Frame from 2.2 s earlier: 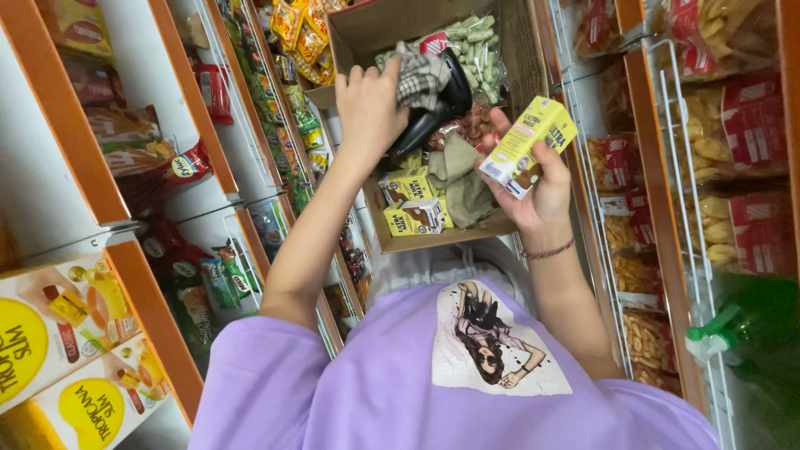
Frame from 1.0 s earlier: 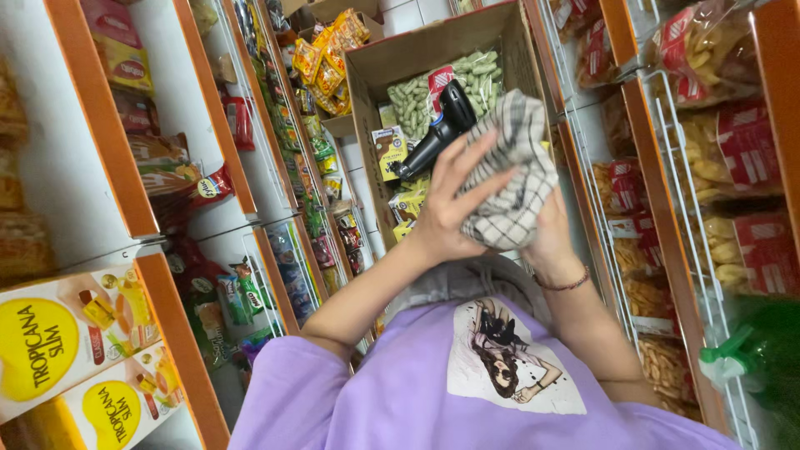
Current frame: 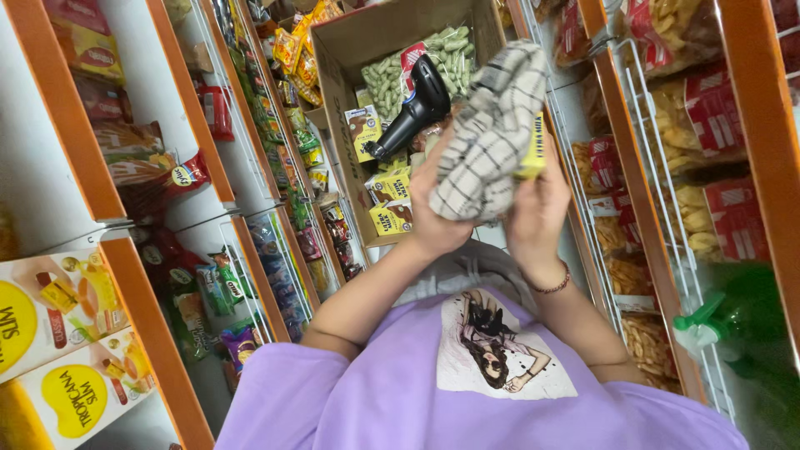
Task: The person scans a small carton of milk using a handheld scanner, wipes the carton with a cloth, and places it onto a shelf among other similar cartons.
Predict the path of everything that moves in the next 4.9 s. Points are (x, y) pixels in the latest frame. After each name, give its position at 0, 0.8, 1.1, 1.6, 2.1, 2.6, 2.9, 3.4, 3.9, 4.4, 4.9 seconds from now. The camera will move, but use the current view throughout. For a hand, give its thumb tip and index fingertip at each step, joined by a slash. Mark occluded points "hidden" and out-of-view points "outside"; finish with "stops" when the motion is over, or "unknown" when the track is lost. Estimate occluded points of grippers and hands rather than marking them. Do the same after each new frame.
yellow Ultra Milk carton: (530, 150) (550, 165) (557, 164) (568, 141) (554, 152) (563, 140) (552, 128) (551, 125) (550, 128) (590, 128) outside
checkered cloth: (490, 135) (480, 154) (477, 152) (481, 158) (520, 210) stops
black handheld barcode scanner: (416, 108) (416, 108) (416, 108) (416, 108) (460, 105) (506, 143) (540, 193) (539, 205) (467, 134) (569, 116) (569, 116)
left hand: (485, 187)/(479, 140) (511, 214)/(482, 161) (497, 193)/(480, 163) (471, 199)/(462, 134) (435, 144)/(428, 94) (475, 202)/(466, 166) (497, 246)/(493, 203) (485, 257)/(485, 210) (446, 182)/(424, 132) (513, 155)/(519, 110) outside
right hand: (527, 180)/(531, 131) (546, 200)/(560, 136) (495, 184)/(572, 122) (534, 137)/(602, 104) (546, 147)/(571, 109) (560, 132)/(579, 103) (549, 120)/(567, 89) (547, 118)/(567, 85) (543, 121)/(559, 102) (582, 156)/(639, 84) outside

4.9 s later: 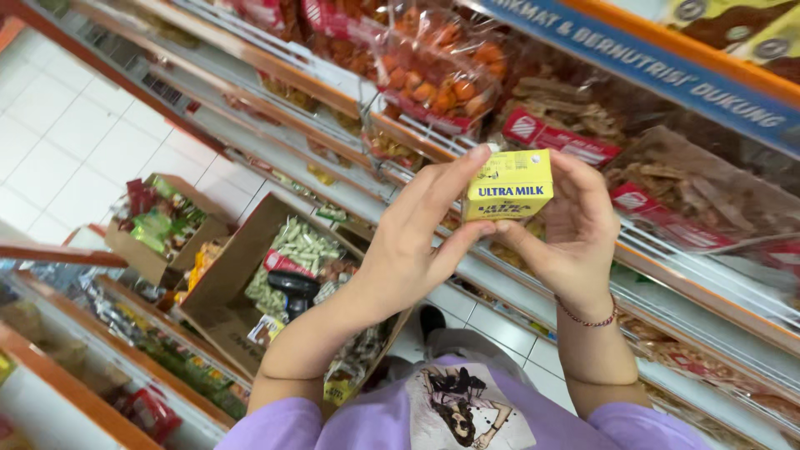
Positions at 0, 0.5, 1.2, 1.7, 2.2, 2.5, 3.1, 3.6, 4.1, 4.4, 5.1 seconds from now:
yellow Ultra Milk carton: (509, 185) outside outside outside outside stops
yellow Ultra Milk carton: (266, 333) hidden hidden hidden hidden hidden hidden (331, 326) (300, 293) (297, 281) (311, 260)
left hand: (490, 228)/(479, 150) (669, 87)/outside (698, 48)/outside (712, 41)/outside (657, 87)/outside (478, 169)/(484, 93) (296, 292)/(283, 275) (341, 320)/(339, 306) (312, 292)/(309, 276) (327, 303)/(308, 273) (359, 284)/(312, 260)
right hand: (497, 222)/(546, 156) (793, 108)/outside (765, 89)/outside (764, 78)/outside (738, 99)/outside (531, 133)/(573, 96) (323, 254)/(314, 240) (324, 283)/(313, 272) (332, 267)/(320, 250) (344, 300)/(333, 249) (361, 272)/(352, 251)

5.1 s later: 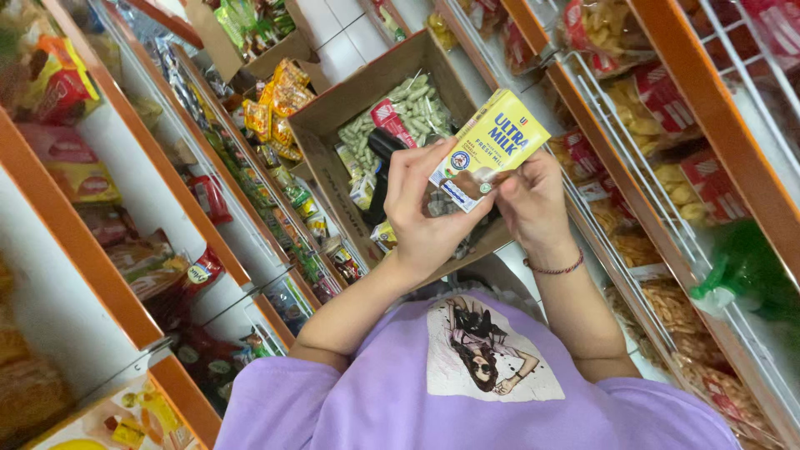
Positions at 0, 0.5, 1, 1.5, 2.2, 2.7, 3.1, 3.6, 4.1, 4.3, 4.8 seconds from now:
yellow Ultra Milk carton: (489, 150) (635, 155) outside hidden hidden hidden hidden hidden hidden hidden hidden
left hand: (492, 190)/(453, 142) (573, 187)/(583, 110) outside unknown
right hand: (505, 178)/(486, 142) (585, 190)/(630, 125) outside unknown

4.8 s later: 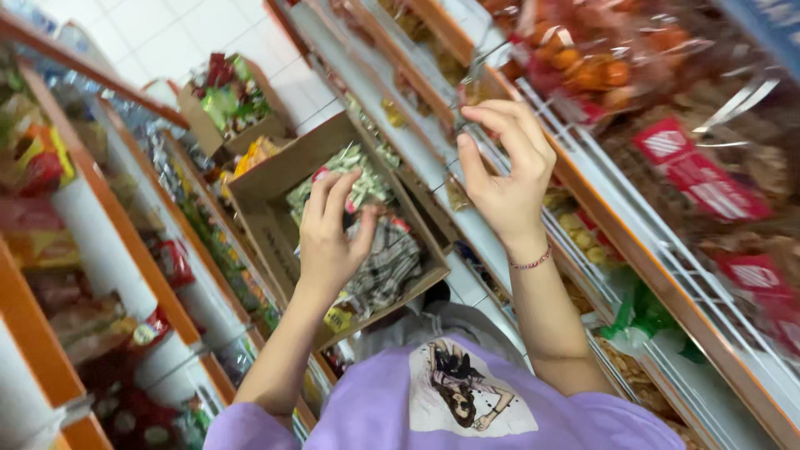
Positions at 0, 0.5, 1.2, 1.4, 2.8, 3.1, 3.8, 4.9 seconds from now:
yellow Ultra Milk carton: hidden (369, 284) (377, 266) (376, 242) (436, 206) (483, 233) (523, 266) (518, 269)
black handheld barcode scanner: hidden (370, 222) (367, 197) (363, 202) (401, 249) stops
olive green cloth: hidden hidden hidden hidden (409, 197) (453, 227) (513, 240) (518, 248)
open cardboard box of goods: (338, 228) (338, 228) (338, 228) (338, 228) (338, 228) (338, 228) (429, 215) (441, 240)
left hand: (371, 208)/(356, 172) (367, 251)/(352, 243) (368, 224)/(359, 218) (369, 222)/(356, 221) (431, 250)/(424, 211) (412, 236)/(413, 228) (355, 163)/(348, 158) (379, 185)/(394, 161)
right hand: (466, 135)/(472, 114) (383, 199)/(378, 189) (390, 269)/(397, 249) (385, 250)/(385, 232) (431, 211)/(428, 183) (457, 241)/(458, 211) (496, 259)/(533, 245) (496, 266)/(538, 252)

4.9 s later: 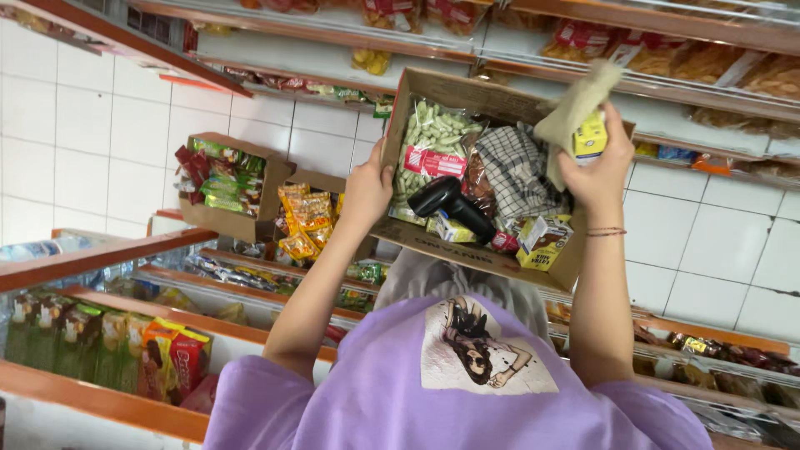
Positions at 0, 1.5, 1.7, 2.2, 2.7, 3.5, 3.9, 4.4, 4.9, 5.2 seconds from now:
yellow Ultra Milk carton: (589, 136) (645, 145) (641, 142) (627, 165) (623, 189) (632, 232) (623, 259) (620, 279) (656, 309) (668, 314)
olive green cloth: (572, 115) (597, 146) (600, 140) (582, 158) (579, 174) (604, 205) (580, 237) (594, 274) (659, 287) (605, 311)
open cardboard box of goods: (494, 175) (547, 152) (547, 154) (536, 146) (540, 147) (588, 183) (614, 213) (741, 283) stops
left hand: (389, 168)/(383, 135) (419, 142)/(420, 112) (413, 143)/(412, 114) (416, 106)/(407, 51) (416, 123)/(421, 54) (453, 149)/(455, 85) (505, 177)/(499, 113) (566, 314)/(631, 281) (643, 312)/(691, 293) (584, 321)/(626, 336)
right hand: (562, 150)/(597, 101) (618, 163)/(669, 109) (614, 163)/(666, 105) (600, 182)/(653, 133) (601, 196)/(636, 169) (611, 227)/(659, 217) (607, 256)/(639, 243) (611, 283)/(624, 254) (658, 314)/(668, 284) (697, 346)/(693, 304)

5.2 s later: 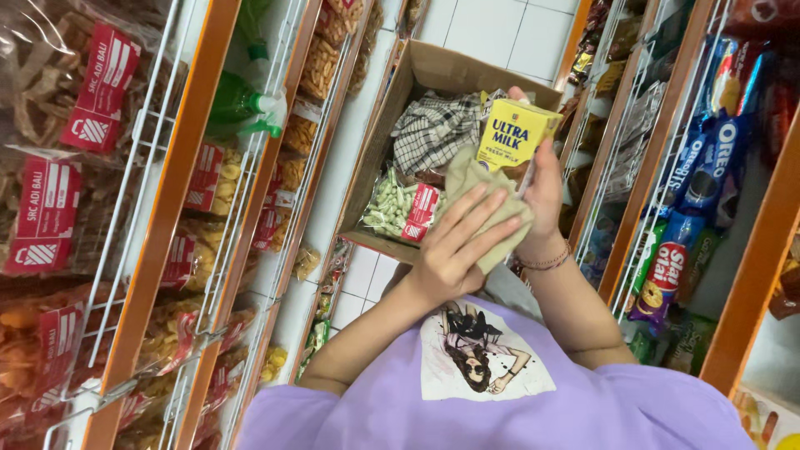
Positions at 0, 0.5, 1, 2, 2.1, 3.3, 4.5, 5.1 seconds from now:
yellow Ultra Milk carton: (512, 140) (478, 171) (469, 164) (453, 151) (480, 165) (527, 163) (479, 143) hidden
checkered cloth: (435, 131) (435, 131) (435, 131) (435, 131) (435, 131) (443, 132) (448, 170) (453, 146)
olive green cloth: (485, 210) (415, 174) (378, 197) (391, 156) (411, 167) (358, 216) stops
left hand: (482, 245)/(507, 220) (462, 181)/(441, 133) (406, 207)/(399, 172) (449, 163)/(419, 110) (445, 171)/(439, 124) (429, 159)/(441, 115) (446, 227)/(451, 181) (450, 192)/(452, 150)
right hand: (553, 135)/(517, 97) (472, 177)/(457, 151) (477, 173)/(480, 122) (473, 193)/(450, 144) (462, 176)/(461, 129) (544, 159)/(516, 141) (497, 144)/(452, 129) (481, 167)/(461, 141)

